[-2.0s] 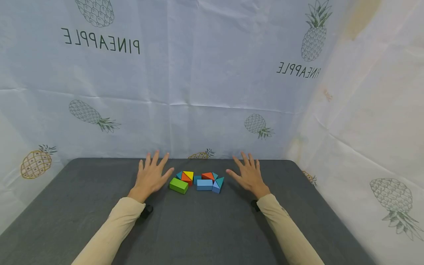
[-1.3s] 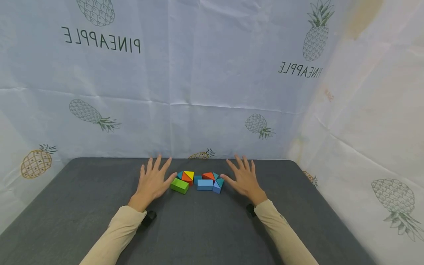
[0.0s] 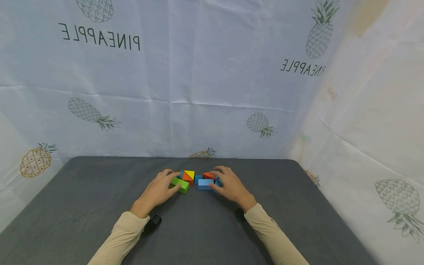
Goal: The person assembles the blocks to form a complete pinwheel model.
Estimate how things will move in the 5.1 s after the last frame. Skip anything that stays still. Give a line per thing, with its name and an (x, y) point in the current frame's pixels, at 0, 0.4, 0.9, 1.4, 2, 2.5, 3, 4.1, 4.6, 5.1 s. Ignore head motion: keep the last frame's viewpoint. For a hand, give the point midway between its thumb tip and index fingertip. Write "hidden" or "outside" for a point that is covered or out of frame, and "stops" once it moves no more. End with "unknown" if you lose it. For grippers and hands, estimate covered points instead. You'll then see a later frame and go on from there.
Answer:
green rectangular block: (180, 185) (180, 185) (180, 188) (180, 191) (184, 196) (187, 202) (189, 208) (193, 220) stops
light blue rectangular block: (206, 184) (206, 184) (205, 185) (204, 187) (205, 195) (205, 202) (207, 209) (212, 226) (211, 229) (210, 231)
left hand: (179, 182) (179, 187) (179, 192) (182, 194) (186, 201) (189, 209) (191, 214) (197, 225) (195, 225) (192, 220)
right hand: (208, 181) (204, 186) (202, 188) (200, 190) (202, 198) (201, 207) (202, 214) (208, 229) (208, 231) (210, 233)

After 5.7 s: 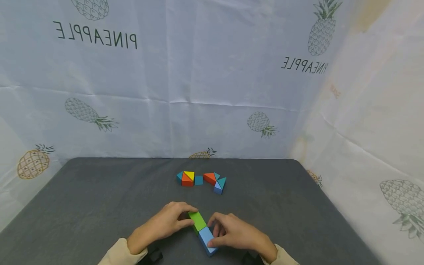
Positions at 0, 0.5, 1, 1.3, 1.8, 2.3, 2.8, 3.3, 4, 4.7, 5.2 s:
green rectangular block: (197, 221) (199, 220) (200, 220) (202, 221) (202, 224) (203, 228) (203, 230) stops
light blue rectangular block: (208, 240) (207, 244) (207, 244) (205, 246) (204, 250) (204, 253) stops
left hand: (195, 221) (198, 223) (201, 228) (203, 231) (203, 236) (202, 246) (202, 248) (202, 250) stops
right hand: (208, 240) (206, 235) (206, 234) (207, 236) (207, 228) (206, 230) (208, 230) (210, 211) (212, 192) (218, 189) (217, 191)

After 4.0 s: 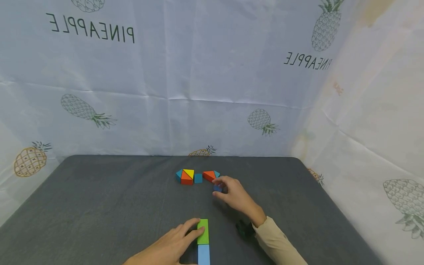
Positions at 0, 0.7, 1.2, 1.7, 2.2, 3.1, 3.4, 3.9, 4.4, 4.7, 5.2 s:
small periwinkle triangular block: (217, 187) (217, 186) (218, 187) (217, 189) (213, 190) (212, 194) (211, 196) (208, 202) (205, 206) (203, 209) (201, 212)
right hand: (212, 190) (218, 188) (217, 190) (216, 192) (213, 192) (210, 195) (208, 198) (204, 200) (202, 206) (199, 209) (198, 212)

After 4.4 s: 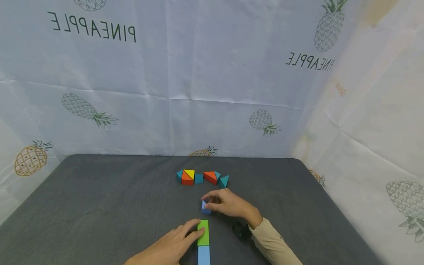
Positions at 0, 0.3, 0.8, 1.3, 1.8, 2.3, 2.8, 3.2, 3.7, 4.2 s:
small periwinkle triangular block: (205, 207) (203, 210) (202, 212) (201, 216) stops
right hand: (202, 207) (200, 210) (199, 213) (198, 216) (198, 216) (198, 215) (205, 197) (214, 189) (219, 186) (221, 188)

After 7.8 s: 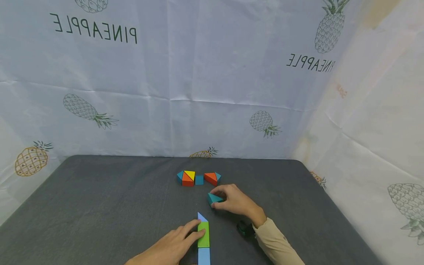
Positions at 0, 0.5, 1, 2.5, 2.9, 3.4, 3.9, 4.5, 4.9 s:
large teal triangular block: (214, 199) (211, 203) (210, 208) (207, 214) stops
right hand: (210, 203) (208, 208) (207, 213) (201, 217) (200, 218) (200, 218) (203, 205) (211, 193) (213, 189)

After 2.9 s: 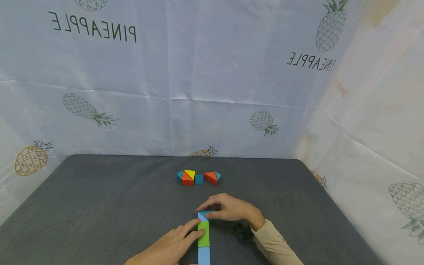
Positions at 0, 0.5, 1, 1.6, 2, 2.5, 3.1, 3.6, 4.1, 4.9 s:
small blue triangular block: (218, 175) (218, 175) (218, 175) (218, 175) (218, 175) (218, 175) (219, 178) (219, 181) (218, 183) (217, 190)
right hand: (200, 218) (200, 217) (203, 205) (211, 192) (213, 188) (215, 181) (214, 181) (216, 184) (216, 187) (214, 194)

